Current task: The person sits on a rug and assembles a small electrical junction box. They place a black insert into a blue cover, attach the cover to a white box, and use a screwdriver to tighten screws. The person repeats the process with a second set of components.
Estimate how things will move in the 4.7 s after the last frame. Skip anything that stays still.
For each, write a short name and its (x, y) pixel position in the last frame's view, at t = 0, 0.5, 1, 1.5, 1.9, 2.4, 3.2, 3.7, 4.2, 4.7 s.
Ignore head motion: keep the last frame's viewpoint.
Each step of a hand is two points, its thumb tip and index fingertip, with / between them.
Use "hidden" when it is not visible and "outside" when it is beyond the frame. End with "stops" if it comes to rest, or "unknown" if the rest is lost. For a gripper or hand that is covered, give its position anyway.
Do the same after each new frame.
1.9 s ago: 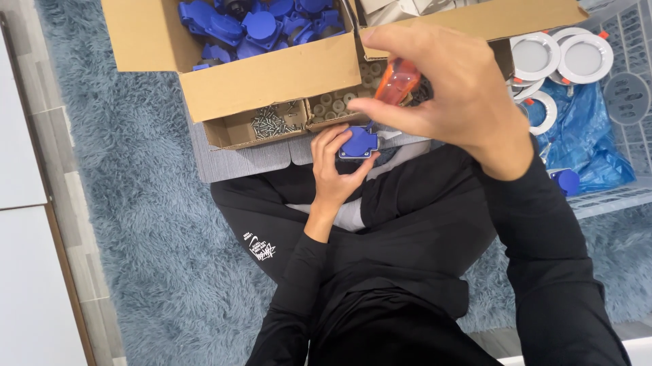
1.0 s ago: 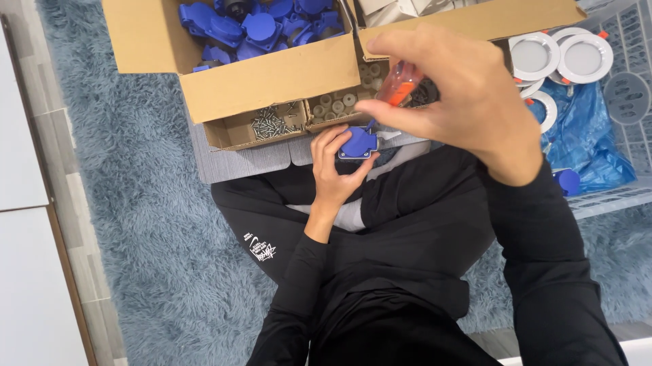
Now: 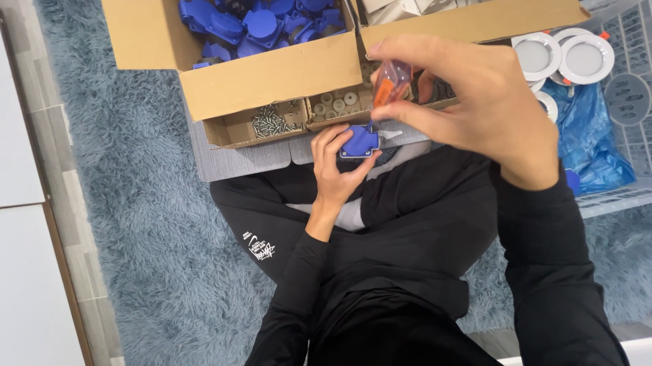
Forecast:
orange-handled screwdriver: (386, 90) (398, 93) (367, 246) (372, 269) stops
white junction box with blue cover: (359, 141) (358, 138) (359, 139) (364, 147) (383, 168) (380, 170) (374, 175) (371, 177) (363, 176) (364, 176)
left hand: (377, 151)/(350, 133) (376, 149)/(349, 132) (377, 146)/(351, 130) (380, 157)/(353, 135) (388, 189)/(363, 153) (378, 200)/(359, 150) (383, 206)/(360, 151) (370, 194)/(359, 151) (375, 204)/(353, 148) (372, 197)/(357, 159)
right hand: (381, 113)/(384, 50) (381, 103)/(419, 52) (364, 256)/(348, 238) (358, 236)/(348, 220) (424, 153)/(388, 146) (390, 189)/(393, 150) (390, 183)/(387, 144) (387, 198)/(383, 152) (375, 195)/(376, 149) (387, 195)/(377, 147)

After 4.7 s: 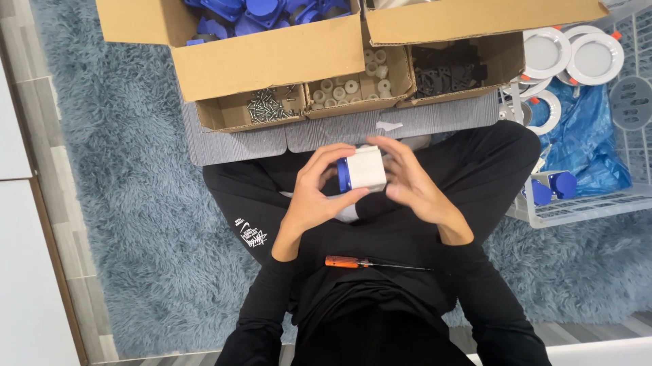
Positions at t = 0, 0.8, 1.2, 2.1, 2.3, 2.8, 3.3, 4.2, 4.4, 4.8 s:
white junction box with blue cover: (362, 170) (363, 170) (363, 171) (368, 171) (367, 173) (365, 172) (364, 180) (593, 139) (628, 144) (595, 171)
left hand: (368, 191)/(355, 151) (366, 191)/(357, 149) (371, 200)/(354, 144) (366, 189)/(354, 146) (359, 179)/(358, 148) (373, 200)/(357, 150) (372, 198)/(362, 160) (359, 199)/(361, 173) (354, 198)/(356, 172) (349, 193)/(352, 172)
right hand: (384, 191)/(377, 139) (384, 185)/(376, 143) (370, 190)/(374, 142) (372, 192)/(373, 150) (372, 194)/(371, 157) (374, 182)/(373, 144) (374, 205)/(369, 155) (561, 155)/(616, 121) (605, 153)/outside (583, 180)/(597, 161)

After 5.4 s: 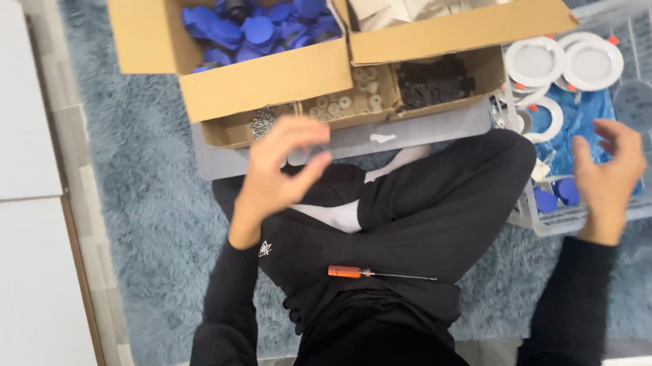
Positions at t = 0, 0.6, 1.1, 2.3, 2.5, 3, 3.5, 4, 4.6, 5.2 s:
white junction box with blue cover: (589, 185) (575, 188) stops
blue socket cover: (260, 33) (266, 19) (273, 3) (339, 143) stops
black gasket insert: hidden hidden hidden hidden (439, 73) (396, 136) (342, 163) (345, 157) (337, 142) (338, 142)
left hand: (327, 156)/(325, 137) (262, 34)/(264, 7) (292, 29)/outside (351, 158)/(333, 131) (351, 158)/(332, 133) (339, 169)/(317, 143) (323, 171)/(332, 171) (327, 164)/(332, 164) (328, 152)/(332, 150) (328, 150)/(333, 146)
right hand: (580, 145)/(599, 124) (469, 140)/(483, 122) (503, 119)/(510, 107) (442, 74)/(440, 66) (444, 77)/(443, 67) (417, 134)/(424, 119) (357, 153)/(359, 141) (360, 145)/(356, 138) (355, 151)/(352, 147) (352, 146)/(349, 142)

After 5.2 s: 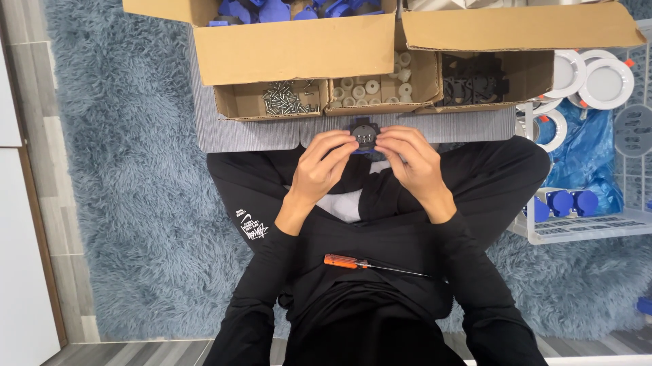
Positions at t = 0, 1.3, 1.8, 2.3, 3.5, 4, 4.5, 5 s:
blue socket cover: (364, 137) (365, 138) (364, 142) (369, 154) (350, 182) (337, 176) (341, 176) (380, 185)
black gasket insert: (364, 136) (365, 137) (364, 141) (369, 155) (350, 180) (339, 176) hidden hidden
white plastic box base: hidden hidden hidden hidden outside (519, 43) (383, 166) (382, 168)
left hand: (351, 144)/(359, 141) (351, 150)/(355, 149) (368, 156)/(354, 124) (370, 167)/(363, 135) (357, 200)/(355, 160) (334, 193)/(338, 151) (353, 197)/(339, 159) (379, 201)/(383, 176)
right hand: (378, 142)/(377, 138) (381, 147)/(375, 146) (380, 153)/(378, 152) (386, 146)/(384, 140) outside (495, 82)/(562, 21) (379, 185)/(396, 145) (368, 193)/(383, 153)

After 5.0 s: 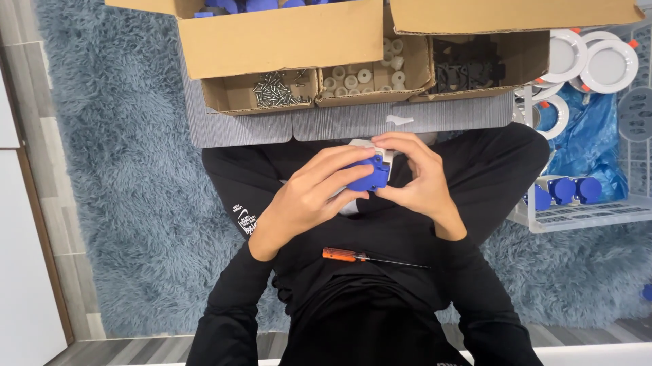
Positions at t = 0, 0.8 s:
left hand: (369, 191)/(372, 165) (362, 197)/(347, 133)

